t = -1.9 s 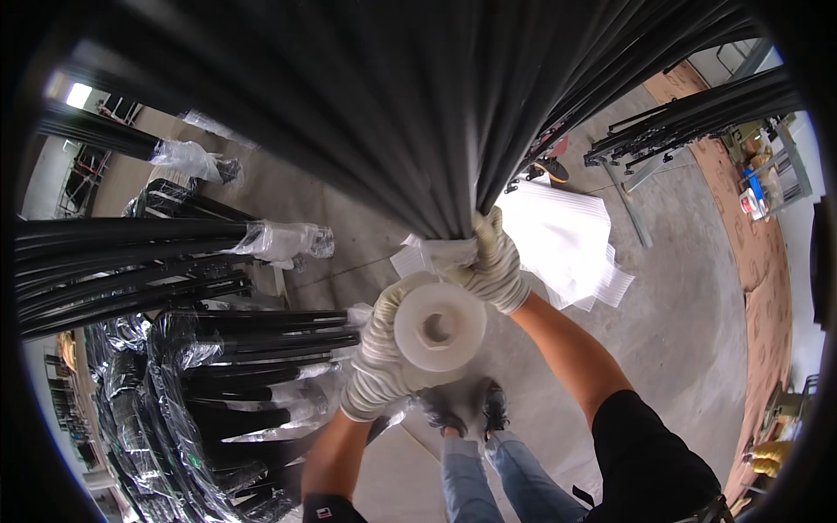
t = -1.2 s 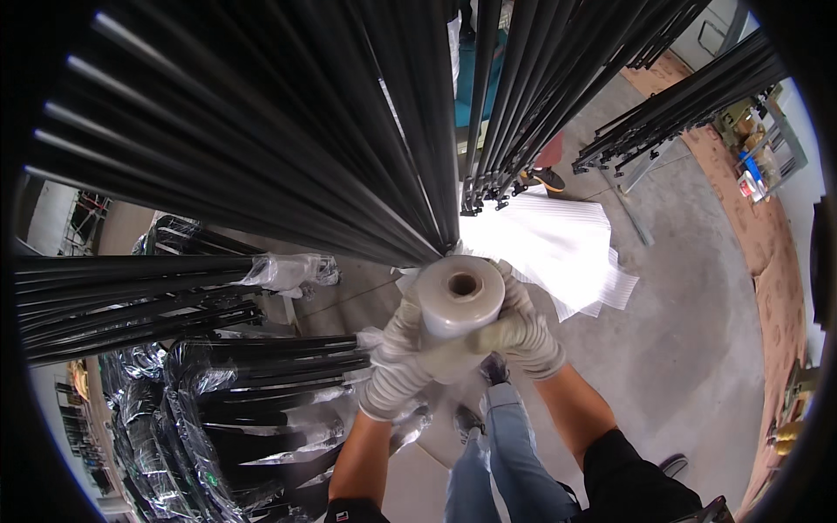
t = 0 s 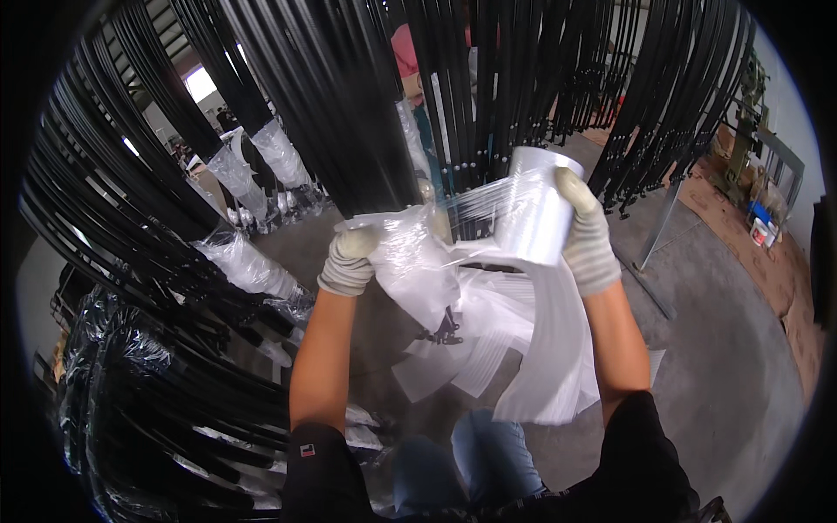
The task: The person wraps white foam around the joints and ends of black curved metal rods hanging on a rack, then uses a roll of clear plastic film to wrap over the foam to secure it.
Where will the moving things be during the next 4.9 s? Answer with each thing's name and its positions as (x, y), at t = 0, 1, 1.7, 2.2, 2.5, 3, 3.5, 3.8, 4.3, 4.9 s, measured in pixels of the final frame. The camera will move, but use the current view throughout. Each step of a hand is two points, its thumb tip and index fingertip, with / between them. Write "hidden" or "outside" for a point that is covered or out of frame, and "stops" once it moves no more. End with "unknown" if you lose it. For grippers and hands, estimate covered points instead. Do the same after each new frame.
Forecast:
roll of clear plastic film: (538, 207) (461, 229) (371, 245) (325, 253) (318, 252) (326, 222) (359, 244) (368, 252) (384, 271) (419, 225)
bundle of black curved rods with foam-wrapped end: (392, 222) (355, 244) (301, 255) (278, 260) (275, 266) (285, 258) (305, 247) (305, 247) (291, 245) (315, 263)
left hand: (356, 243)/(414, 198) (380, 255)/(402, 250) (340, 397)/(325, 375) (302, 265)/(320, 260) (311, 266)/(327, 260) (320, 262)/(332, 253) (393, 346)/(346, 323) (394, 345)/(371, 323) (308, 308)/(300, 297) (304, 315)/(305, 301)
right hand: (565, 176)/(524, 170) (435, 234)/(464, 194) (354, 252)/(366, 205) (340, 249)/(326, 213) (327, 269)/(324, 226) (334, 234)/(321, 193) (338, 265)/(353, 232) (345, 251)/(354, 230) (348, 285)/(371, 236) (389, 235)/(425, 203)

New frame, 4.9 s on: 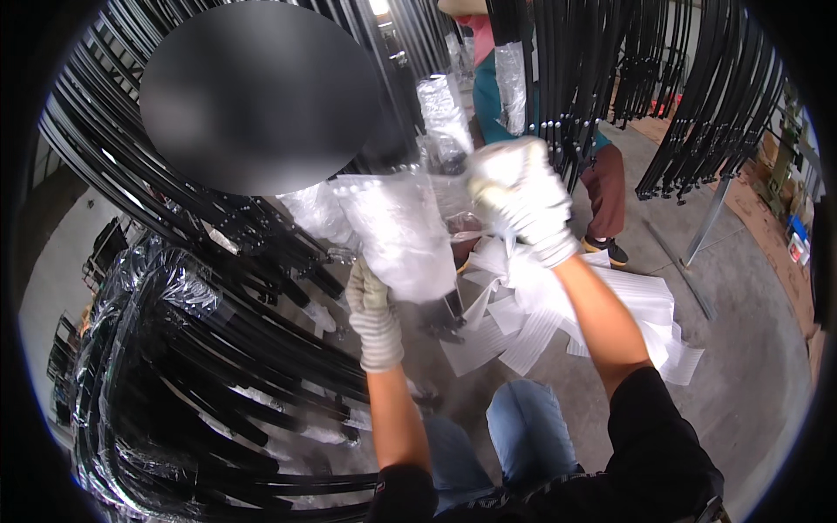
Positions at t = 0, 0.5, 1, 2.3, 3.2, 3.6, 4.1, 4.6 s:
roll of clear plastic film: (504, 177) hidden hidden (463, 340) (540, 286) (521, 269) (564, 309) (617, 200)
bundle of black curved rods with foam-wrapped end: (390, 209) (398, 215) (352, 232) (421, 195) (409, 198) (409, 198) (460, 194) (441, 201)
left hand: (371, 264)/(373, 251) (389, 252)/(358, 225) (399, 246)/(370, 219) (447, 391)/(448, 303) (565, 315)/(502, 252) (536, 299)/(471, 234) (472, 199)/(473, 185) (465, 220)/(471, 209)
right hand: (475, 182)/(508, 157) (395, 237)/(424, 208) (382, 230)/(398, 186) (446, 228)/(463, 186) (520, 275)/(519, 242) (505, 290)/(502, 260) (552, 289)/(545, 254) (625, 230)/(613, 190)

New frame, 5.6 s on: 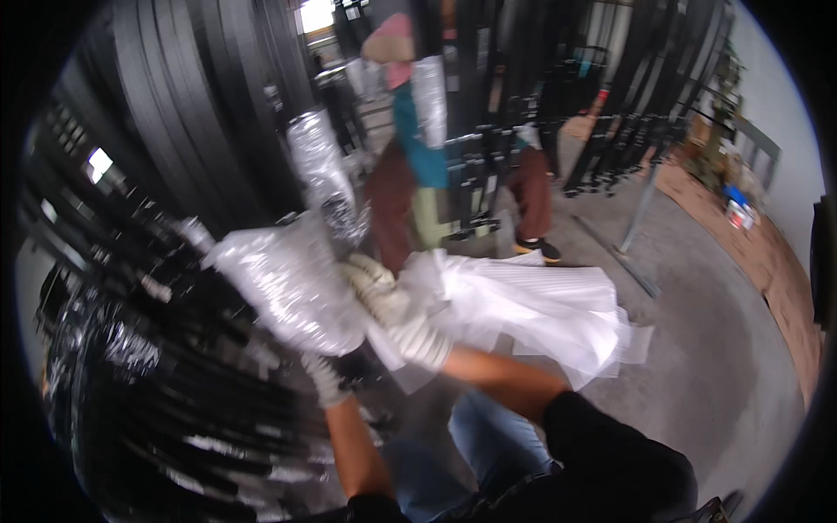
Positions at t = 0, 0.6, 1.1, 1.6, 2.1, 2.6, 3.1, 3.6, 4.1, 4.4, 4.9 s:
roll of clear plastic film: hidden (309, 395) (423, 344) (413, 358) (519, 282) (392, 318) (292, 340) (404, 453) (475, 412) (519, 392) (509, 298)
bundle of black curved rods with foam-wrapped end: (281, 268) (296, 253) (326, 235) (324, 229) (318, 241) (370, 220) (302, 257) (290, 247) (396, 198) (396, 198) (376, 207)
left hand: (309, 335)/(310, 316) (319, 398)/(285, 371) (413, 363)/(393, 315) (322, 255)/(341, 242) (376, 267)/(385, 250) (397, 317)/(353, 274) (305, 347)/(277, 329) (421, 468)/(370, 423) (481, 416)/(458, 391) (408, 346)/(377, 279) (437, 341)/(447, 305)
right hand: (355, 301)/(344, 273) (345, 326)/(359, 269) (438, 350)/(407, 311) (434, 389)/(403, 326) (523, 294)/(515, 253) (348, 279)/(356, 257) (325, 327)/(320, 294) (338, 346)/(337, 279) (458, 457)/(492, 370) (557, 389)/(497, 344) (540, 267)/(498, 266)

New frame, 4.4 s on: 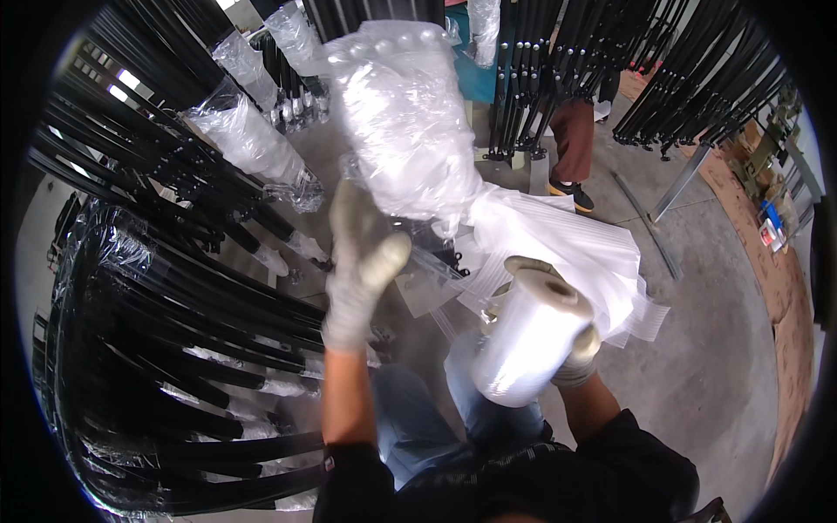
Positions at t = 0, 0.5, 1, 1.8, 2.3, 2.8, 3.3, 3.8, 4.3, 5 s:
roll of clear plastic film: (530, 337) (532, 228) (498, 223) (508, 268) (512, 289) (476, 181) (486, 208) (479, 228) (478, 267) (466, 203)
bundle of black curved rods with foam-wrapped end: (399, 105) (399, 103) (384, 115) (356, 121) (307, 122) (343, 124) (324, 107) stops
left hand: (410, 261)/(385, 181) (445, 262)/(462, 222) (429, 258)/(448, 211) (427, 258)/(435, 224) (420, 234)/(421, 207) (386, 231)/(373, 196) (451, 236)/(424, 176) (466, 234)/(457, 226) (414, 226)/(402, 224) (325, 173)/(327, 177)
right hand: (574, 342)/(512, 277) (571, 200)/(524, 191) (502, 215)/(487, 193) (438, 268)/(432, 256) (540, 292)/(505, 261) (517, 177)/(464, 159) (513, 228)/(499, 191) (481, 259)/(476, 205) (530, 263)/(474, 234) (455, 217)/(473, 173)

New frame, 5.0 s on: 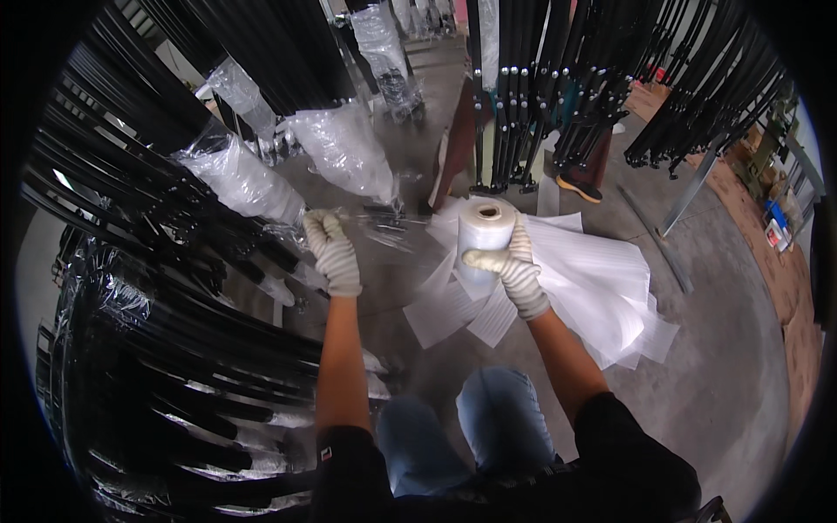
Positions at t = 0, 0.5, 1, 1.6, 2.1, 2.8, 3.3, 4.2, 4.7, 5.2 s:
roll of clear plastic film: (484, 242) (461, 200) (362, 315) (408, 329) (437, 320) (498, 274) (488, 276) (448, 317) (434, 331) (465, 320)
bundle of black curved rods with foam-wrapped end: (337, 141) (316, 179) (351, 175) (418, 159) (416, 151) (438, 146) (431, 153) (436, 159) (444, 167) (441, 157)
left hand: (337, 206)/(340, 210) (369, 230)/(351, 213) (343, 242)/(329, 245) (435, 295)/(462, 247) (459, 265)/(466, 237) (433, 272)/(450, 236) (463, 291)/(440, 219) (470, 297)/(467, 252) (457, 303)/(470, 275) (457, 264)/(463, 242)
right hand: (473, 257)/(491, 209) (438, 213)/(462, 176) (373, 290)/(356, 293) (431, 304)/(382, 313) (449, 332)/(460, 301) (543, 265)/(508, 256) (486, 320)/(511, 230) (483, 262)/(476, 241) (464, 304)/(434, 303) (487, 336)/(479, 314)

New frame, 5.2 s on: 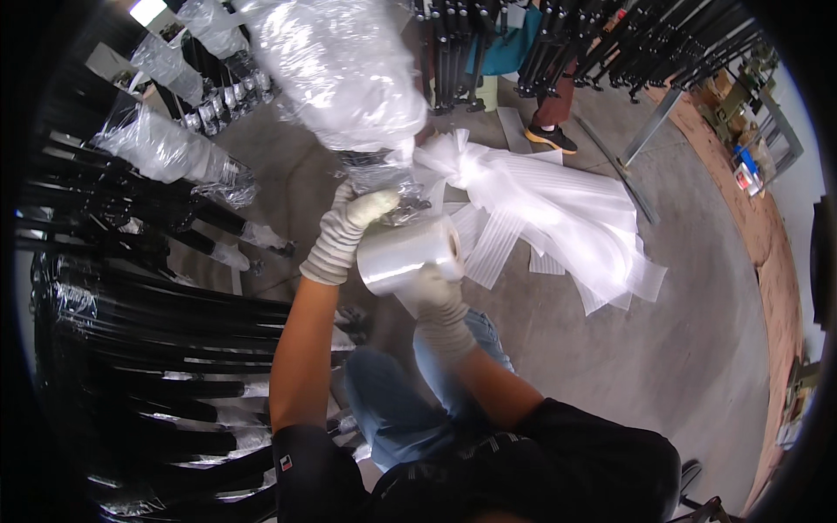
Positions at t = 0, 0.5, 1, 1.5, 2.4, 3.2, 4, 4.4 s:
roll of clear plastic film: (409, 255) (462, 206) (446, 179) (427, 176) (395, 171) (372, 183) (289, 261) (328, 271)
bundle of black curved rods with foam-wrapped end: (337, 65) (321, 71) (333, 67) (359, 64) (264, 132) (258, 153) (289, 99) (272, 122)
left hand: (391, 193)/(397, 169) (385, 204)/(391, 181) (388, 186)/(397, 176) (387, 216)/(388, 185) (321, 153)/(337, 125) (337, 201)/(334, 171) (267, 276)/(269, 228) (345, 292)/(315, 255)
right hand: (435, 270)/(425, 247) (523, 180)/(471, 169) (438, 193)/(475, 145) (424, 189)/(433, 128) (372, 222)/(404, 152) (347, 285)/(385, 205) (371, 214)/(339, 159) (355, 235)/(307, 196)

